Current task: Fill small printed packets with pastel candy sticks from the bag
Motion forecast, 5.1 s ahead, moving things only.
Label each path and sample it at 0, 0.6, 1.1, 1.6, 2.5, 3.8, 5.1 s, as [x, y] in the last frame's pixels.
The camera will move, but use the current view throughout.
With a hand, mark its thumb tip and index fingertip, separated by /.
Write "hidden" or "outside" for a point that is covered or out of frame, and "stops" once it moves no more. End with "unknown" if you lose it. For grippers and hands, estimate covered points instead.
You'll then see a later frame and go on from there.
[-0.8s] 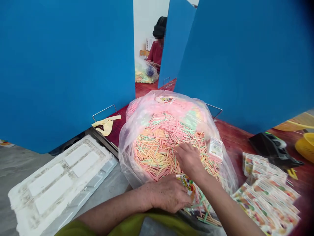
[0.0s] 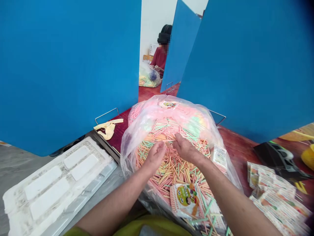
small printed candy packet: [186, 199] [186, 199] [186, 199] [186, 199] [193, 205] [203, 199] [246, 221]
handful of pastel candy sticks: hidden [160, 146] [160, 154] [172, 153] hidden hidden hidden
left hand: [166, 145]/[167, 144] [156, 137]/[158, 140] [162, 146]/[161, 147] [178, 152]/[178, 151] [195, 202]/[192, 192] [203, 187]/[199, 191] [222, 207]/[232, 205]
right hand: [175, 143]/[174, 144] [173, 143]/[169, 143] [172, 161]/[171, 162] [175, 156]/[175, 166] [227, 215]/[219, 218] [229, 204]/[214, 192] [272, 228]/[268, 224]

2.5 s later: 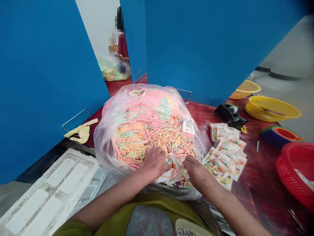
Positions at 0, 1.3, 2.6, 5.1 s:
small printed candy packet: [167, 169] [168, 161] [193, 163] hidden
thick stack of filled printed packets: [226, 163] [226, 163] [226, 163] [245, 175]
left hand: [169, 167]/[166, 160] [170, 152]/[168, 157] [182, 161]/[189, 157] [243, 195]/[233, 146]
right hand: [191, 166]/[187, 171] [185, 157]/[174, 152] [207, 160]/[204, 158] [283, 168]/[251, 159]

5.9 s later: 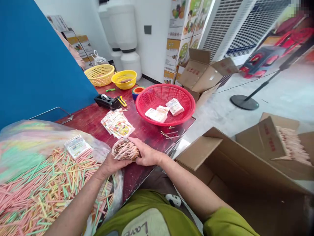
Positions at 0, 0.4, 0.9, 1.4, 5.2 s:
thick stack of filled printed packets: [125, 150] [127, 151] [117, 150] [131, 150] hidden
left hand: [132, 161]/[129, 142] [139, 164]/[136, 149] [128, 161]/[124, 143] [137, 160]/[134, 142] [181, 177]/[184, 172]
right hand: [136, 163]/[127, 139] [133, 166]/[127, 144] [124, 163]/[117, 137] [134, 159]/[130, 141] unknown

